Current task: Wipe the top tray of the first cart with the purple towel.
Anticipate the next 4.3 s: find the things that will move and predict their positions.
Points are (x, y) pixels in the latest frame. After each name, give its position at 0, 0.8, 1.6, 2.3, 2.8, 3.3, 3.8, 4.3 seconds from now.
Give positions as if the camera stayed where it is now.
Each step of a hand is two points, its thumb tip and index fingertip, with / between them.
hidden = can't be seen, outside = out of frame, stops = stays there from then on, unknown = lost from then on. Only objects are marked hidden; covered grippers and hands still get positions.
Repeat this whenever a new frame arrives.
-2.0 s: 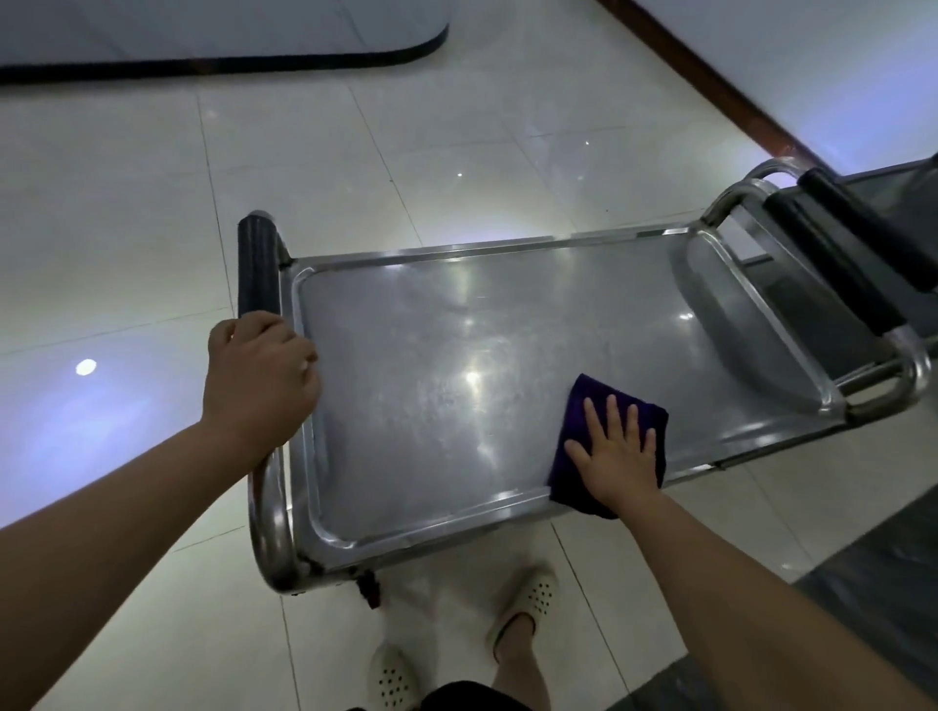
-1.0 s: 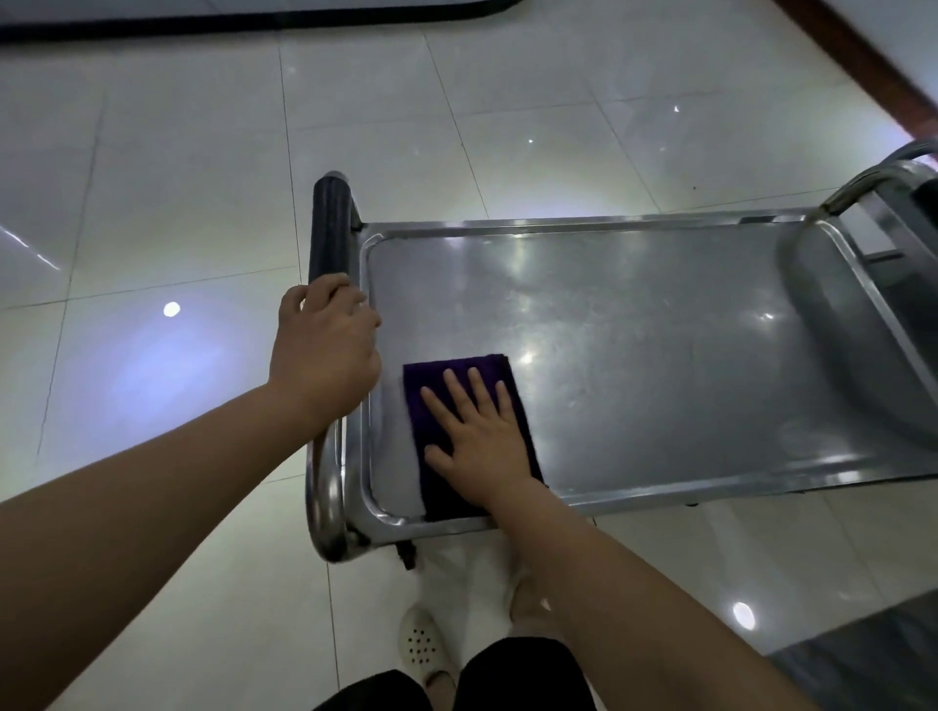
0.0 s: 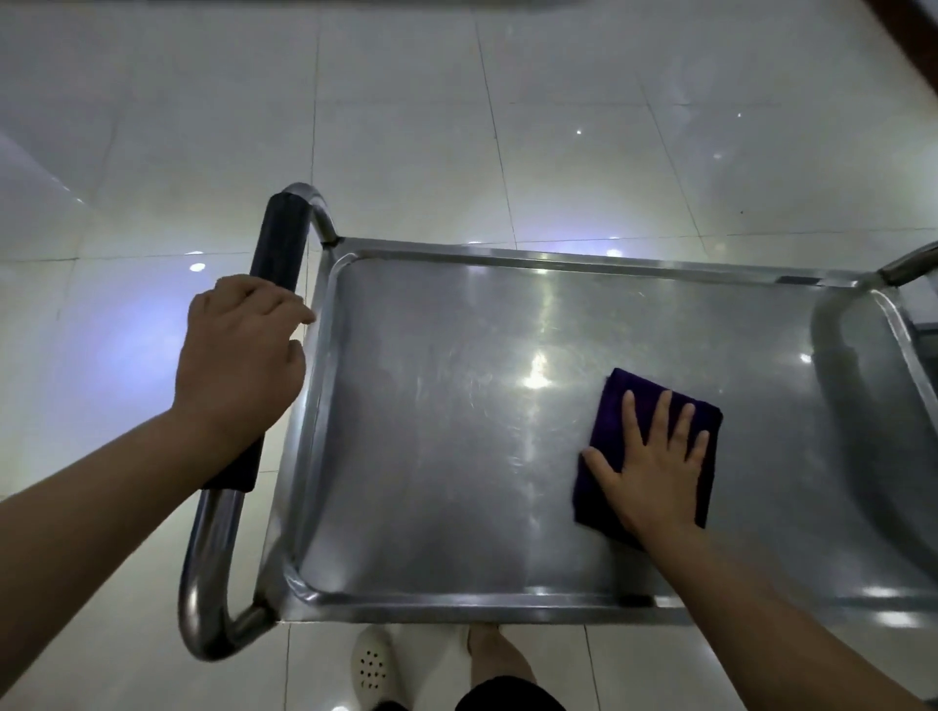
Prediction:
purple towel: (648, 457) (360, 454) (705, 402) (474, 385) (327, 403) (528, 343) (540, 316) (322, 337)
left hand: (281, 341)/(296, 318) (261, 338)/(277, 335) (313, 340)/(297, 339) (275, 351)/(289, 324) (232, 306)/(254, 278) (240, 306)/(223, 233) (239, 306)/(216, 234) (231, 303)/(211, 229)
right hand: (586, 441)/(637, 391) (305, 471)/(306, 402) (661, 387)/(695, 344) (432, 367)/(472, 323) (270, 408)/(281, 347) (490, 337)/(508, 286) (502, 302)/(536, 266) (268, 338)/(285, 285)

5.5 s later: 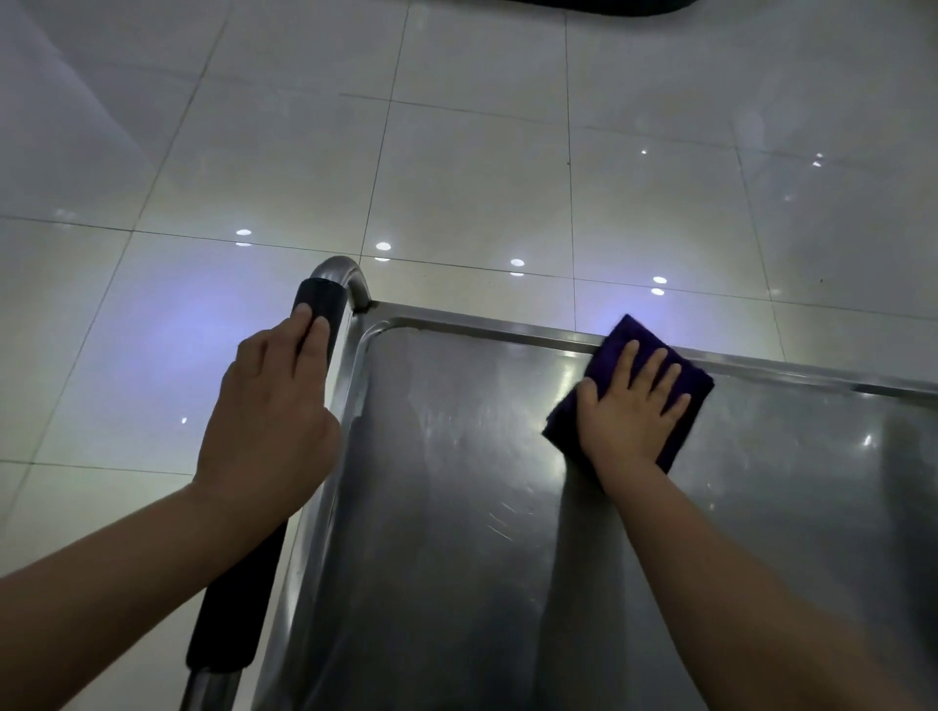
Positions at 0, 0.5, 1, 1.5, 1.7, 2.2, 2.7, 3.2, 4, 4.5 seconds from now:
purple towel: (629, 399) (414, 346) (411, 373) (385, 541) (371, 666) outside (433, 594) (572, 409) outside (632, 533)
left hand: (311, 423)/(307, 341) (314, 426)/(305, 344) (309, 420)/(309, 332) (309, 404)/(309, 319) (305, 406)/(311, 341) (257, 668)/(215, 574) outside/(250, 632) (270, 686)/(258, 618) (284, 697)/(251, 680) (572, 689)/(532, 621)
right hand: (590, 380)/(638, 346) (361, 335)/(386, 282) (357, 377)/(374, 317) (320, 572)/(313, 495) outside/(279, 623) outside/(266, 694) (381, 618)/(359, 546) (531, 418)/(524, 362) outside/(400, 683) (596, 551)/(575, 489)

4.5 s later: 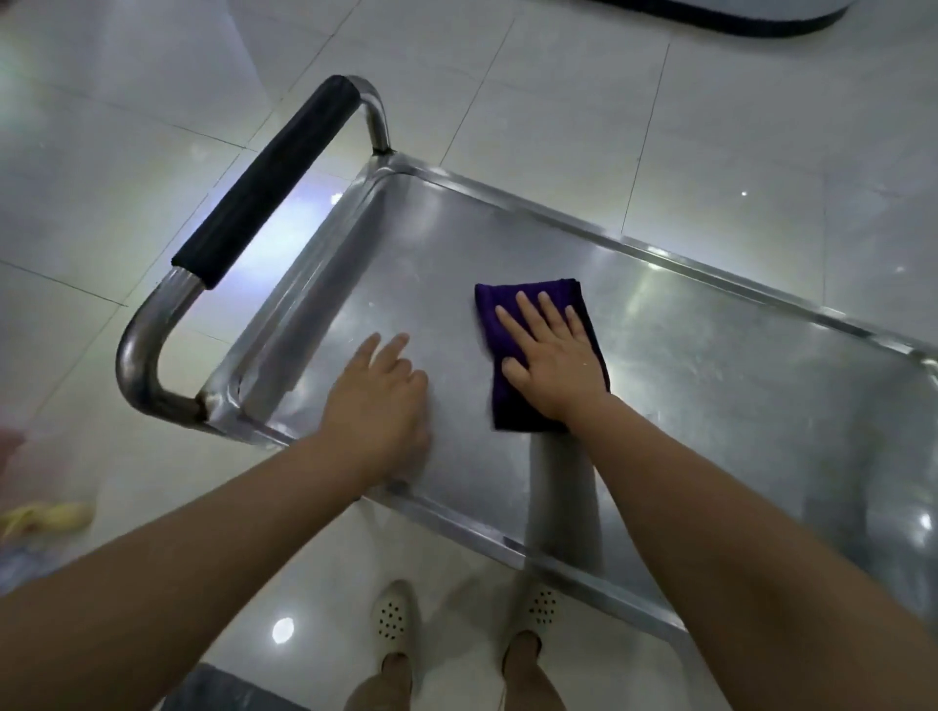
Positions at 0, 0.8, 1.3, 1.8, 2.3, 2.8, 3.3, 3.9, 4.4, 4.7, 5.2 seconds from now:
purple towel: (541, 353) (668, 408) (620, 513) (797, 416) (836, 491) (797, 534) outside (732, 668) outside outside (659, 629)
left hand: (437, 407)/(426, 366) (508, 476)/(500, 412) (505, 512)/(503, 432) (617, 530)/(594, 430) (609, 537)/(588, 436) (611, 535)/(588, 437) (615, 537)/(592, 432) (601, 547)/(576, 449) (599, 549)/(578, 463) (600, 548)/(571, 482) (395, 525)/(397, 495)
right hand: (504, 357)/(501, 306) (626, 400)/(643, 349) (587, 532)/(566, 465) (773, 425)/(756, 364) (787, 483)/(808, 423) (762, 552)/(755, 482) (896, 554)/outside (666, 643)/(717, 604) outside outside/(869, 698) (590, 610)/(634, 594)

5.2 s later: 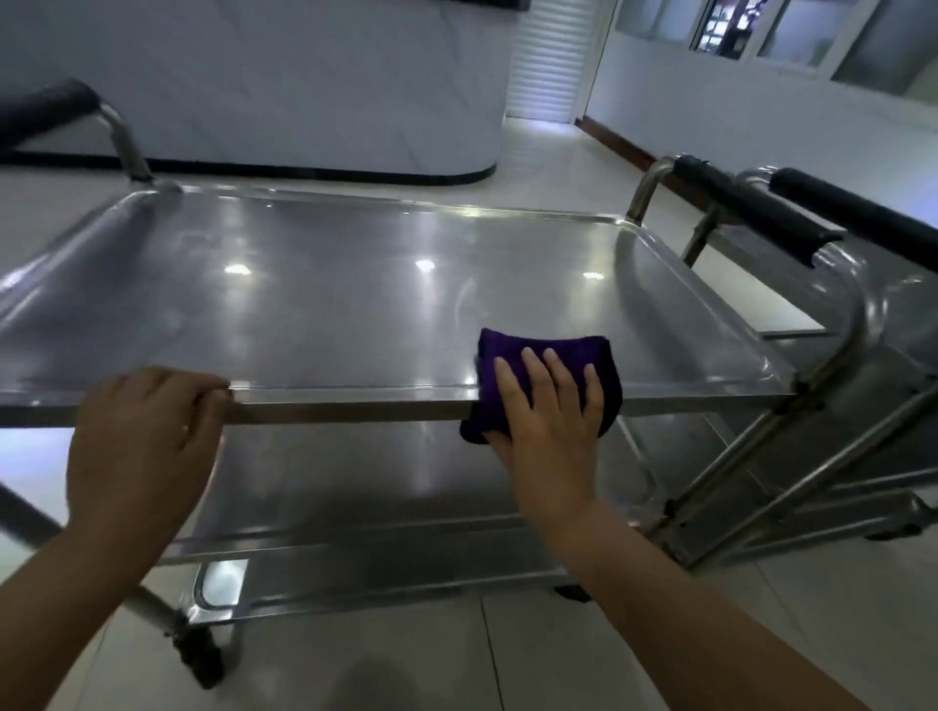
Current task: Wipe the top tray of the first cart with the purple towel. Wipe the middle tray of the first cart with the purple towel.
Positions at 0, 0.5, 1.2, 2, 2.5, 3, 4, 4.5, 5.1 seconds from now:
purple towel: (544, 386) (288, 401) (49, 411) (622, 423) (643, 514) (611, 504) (568, 451) (551, 458) (520, 391)
left hand: (221, 386)/(220, 383) (24, 497)/outside outside (317, 491)/(287, 458) (502, 504)/(497, 471) (513, 498)/(486, 456) (500, 498)/(480, 483) (469, 490)/(454, 478) (469, 525)/(455, 483)
right hand: (491, 430)/(507, 362) (244, 415)/(218, 375) (54, 431)/outside (594, 443)/(619, 408) (645, 504)/(644, 485) (590, 502)/(584, 471) (541, 454)/(533, 421) (525, 468)/(517, 430) (496, 390)/(494, 367)

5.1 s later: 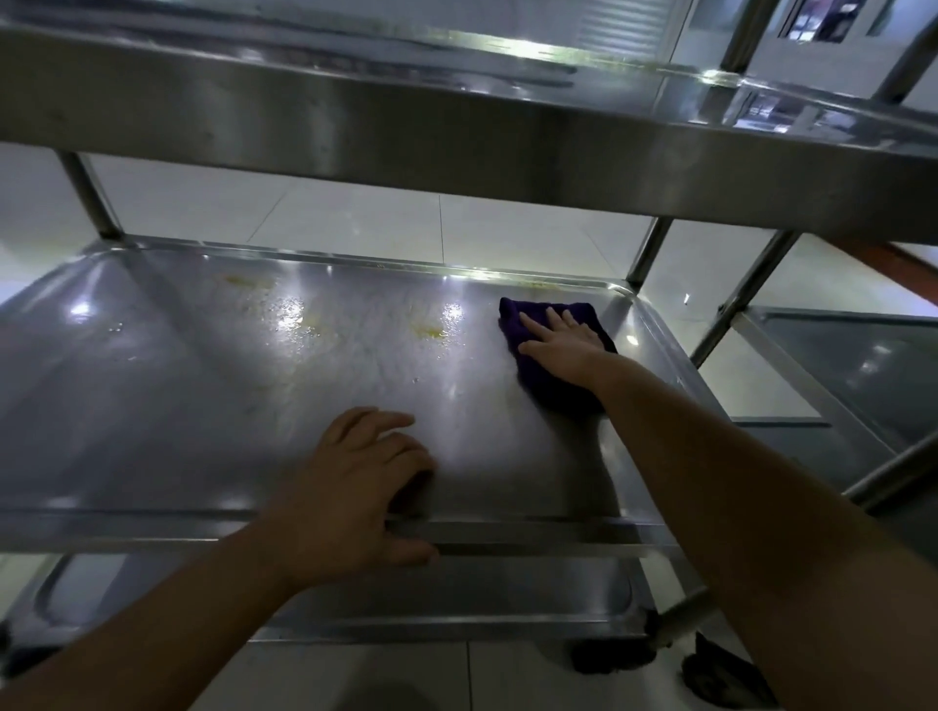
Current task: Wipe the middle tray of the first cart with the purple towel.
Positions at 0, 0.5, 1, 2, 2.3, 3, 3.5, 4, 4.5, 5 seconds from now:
purple towel: (558, 352) (528, 464) (486, 401) (420, 475) (413, 448) (392, 352) (316, 487) (321, 354) (292, 346) (184, 487)
left hand: (438, 557)/(427, 475) (447, 565)/(421, 447) (337, 496)/(309, 411) (333, 539)/(303, 364) (176, 504)/(177, 356) (175, 519)/(176, 376) (139, 520)/(153, 371) (57, 529)/(82, 383) (69, 522)/(86, 377) (16, 531)/(41, 365)
right hand: (520, 345)/(521, 315) (486, 494)/(458, 437) (438, 410)/(427, 366) (381, 499)/(347, 462) (380, 468)/(345, 430) (352, 351)/(338, 318) (280, 503)/(233, 476) (292, 359)/(273, 333) (247, 346)/(234, 314) (148, 508)/(84, 476)

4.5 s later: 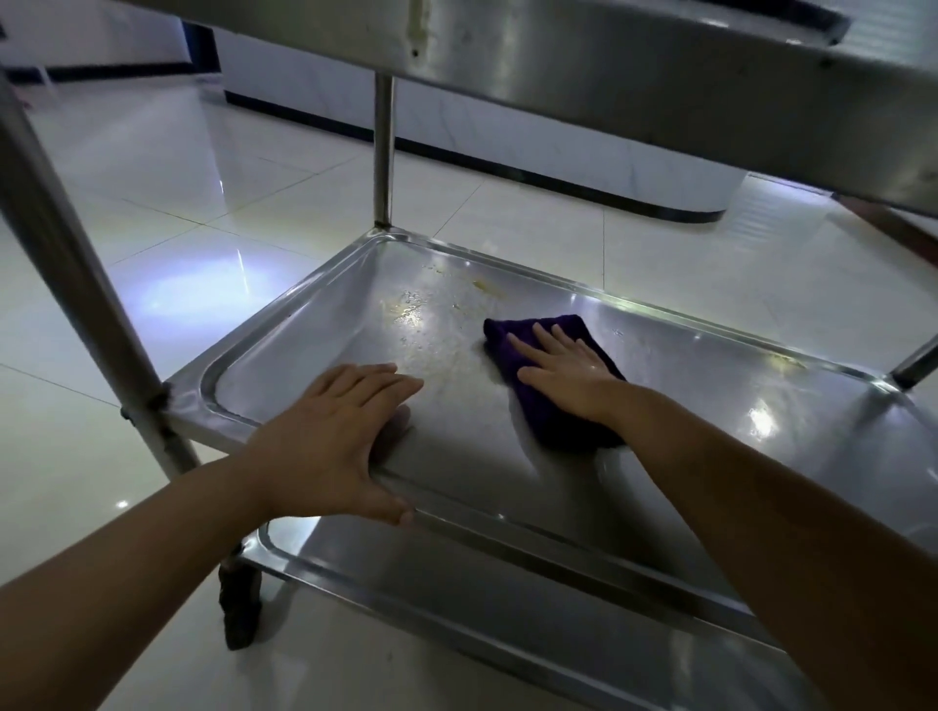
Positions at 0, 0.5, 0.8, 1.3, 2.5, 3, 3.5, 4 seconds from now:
purple towel: (557, 380) (512, 514) (495, 404) (500, 331) (446, 305) (404, 363) (380, 373) (386, 289)
left hand: (421, 517)/(428, 374) (386, 511)/(404, 356) (339, 429)/(343, 357) (346, 466)/(343, 339) (307, 453)/(288, 429) (304, 460)/(281, 429) (284, 460)/(243, 428) (225, 429)/(233, 414)
right hand: (519, 369)/(507, 333) (471, 521)/(432, 474) (459, 399)/(433, 366) (466, 324)/(457, 300) (413, 295)/(402, 271) (359, 365)/(336, 326) (343, 375)/(311, 352) (349, 279)/(343, 256)

